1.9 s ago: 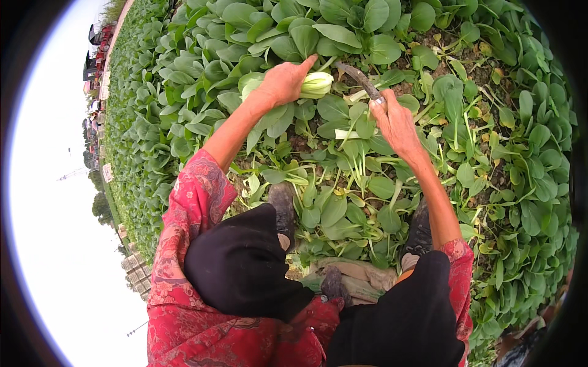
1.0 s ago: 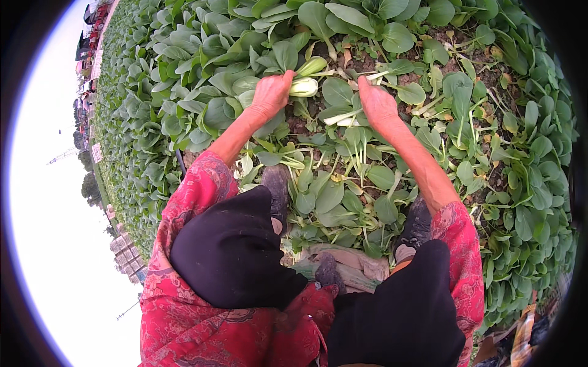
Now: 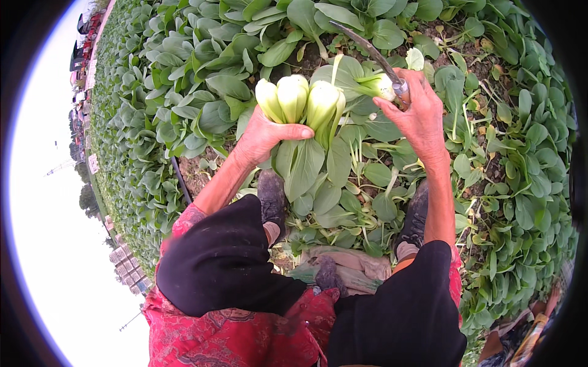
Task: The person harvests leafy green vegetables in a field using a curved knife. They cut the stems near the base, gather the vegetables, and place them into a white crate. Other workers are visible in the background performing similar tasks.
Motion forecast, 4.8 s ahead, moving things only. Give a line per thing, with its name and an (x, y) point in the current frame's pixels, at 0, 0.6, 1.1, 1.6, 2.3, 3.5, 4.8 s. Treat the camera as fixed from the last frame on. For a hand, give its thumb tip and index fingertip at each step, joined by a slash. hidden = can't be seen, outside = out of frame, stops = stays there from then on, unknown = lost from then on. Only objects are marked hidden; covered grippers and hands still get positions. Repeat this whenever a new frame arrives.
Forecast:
curved knife: (384, 64) (375, 61) (341, 81) (346, 74) (308, 109) (288, 118) (119, 266)
bunch of bok choy: (301, 117) (304, 120) (308, 129) (278, 112) (232, 138) (230, 179) (164, 282)
left hand: (310, 134)/(303, 95) (311, 135)/(315, 95) (314, 147)/(320, 106) (265, 110)/(297, 80) (228, 137)/(230, 104) (234, 194)/(222, 166) (170, 283)/(157, 269)
right hand: (379, 102)/(392, 74) (379, 93)/(388, 65) (344, 125)/(350, 101) (344, 104)/(351, 79) (317, 123)/(328, 120) (302, 134)/(303, 123) (140, 284)/(132, 260)

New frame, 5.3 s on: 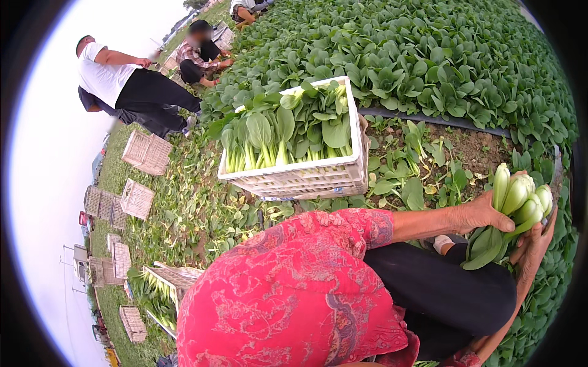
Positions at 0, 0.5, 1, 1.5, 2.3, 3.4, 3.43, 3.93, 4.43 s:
curved knife: (556, 183) (544, 175) (522, 182) (533, 192) (526, 187) (525, 192) (526, 192) (525, 195) (502, 275)
bunch of bok choy: (511, 209) (505, 206) (312, 120) (300, 136) (292, 133) (309, 94) (321, 101) (318, 122) hidden
left hand: (511, 234)/(525, 174) (500, 234)/(515, 196) (302, 119)/(321, 109) (298, 138)/(314, 139) (281, 134)/(304, 134) (309, 108)/(329, 99) (313, 119)/(332, 113) (301, 141)/(335, 140) (451, 187)/(463, 193)
right hand: (538, 222)/(544, 193) (537, 217)/(535, 195) (512, 206)/(510, 200) (519, 216)/(517, 211) (512, 212)/(512, 206) (512, 217)/(513, 211) (511, 216)/(512, 211) (512, 210)/(513, 208) (500, 281)/(496, 280)

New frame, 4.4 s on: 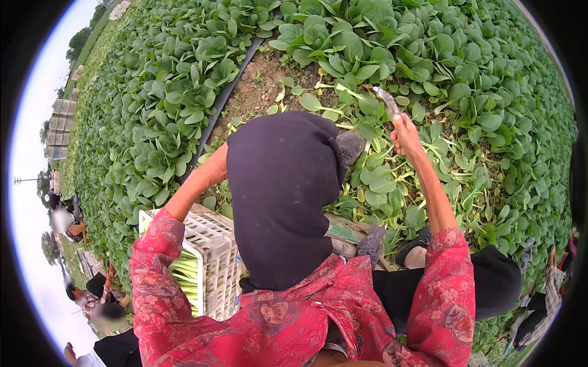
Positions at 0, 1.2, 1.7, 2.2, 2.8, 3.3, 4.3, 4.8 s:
curved knife: (391, 105) hidden (395, 88) (396, 93) (373, 94) (369, 88) (385, 82) (347, 74)
bunch of bok choy: hidden (312, 85) (355, 109) (365, 104) (343, 70) (337, 67) (346, 84) (299, 63)
left hand: (253, 164)/(265, 149) (307, 88)/(307, 83) (349, 122)/(347, 110) (358, 111)/(365, 101) (339, 68)/(368, 64) (336, 67)/(349, 63) (348, 92)/(358, 75) (299, 65)/(311, 55)
right hand: (396, 110)/(394, 113) (355, 123)/(362, 120) (378, 103)/(376, 101) (383, 105)/(378, 107) (368, 103)/(374, 109) (365, 95)/(369, 101) (371, 94)/(370, 97) (349, 79)/(346, 88)

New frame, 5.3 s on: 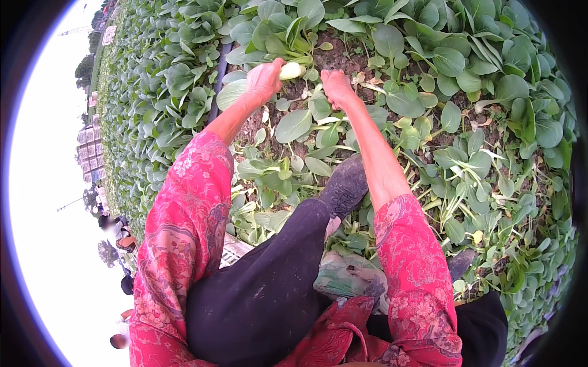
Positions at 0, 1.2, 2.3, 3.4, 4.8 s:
curved knife: hidden (387, 83) (308, 107) hidden (322, 60)
bunch of bok choy: (276, 75) (320, 111) (273, 126) (270, 68) (268, 70)
left hand: (278, 79)/(284, 65) (326, 127)/(327, 103) (253, 136)/(271, 123) (269, 73)/(275, 61) (270, 70)/(287, 41)
right hand: (324, 72)/(328, 90) (356, 114)/(361, 107) (320, 113)/(330, 112) (317, 82)/(328, 80) (320, 74)/(329, 81)

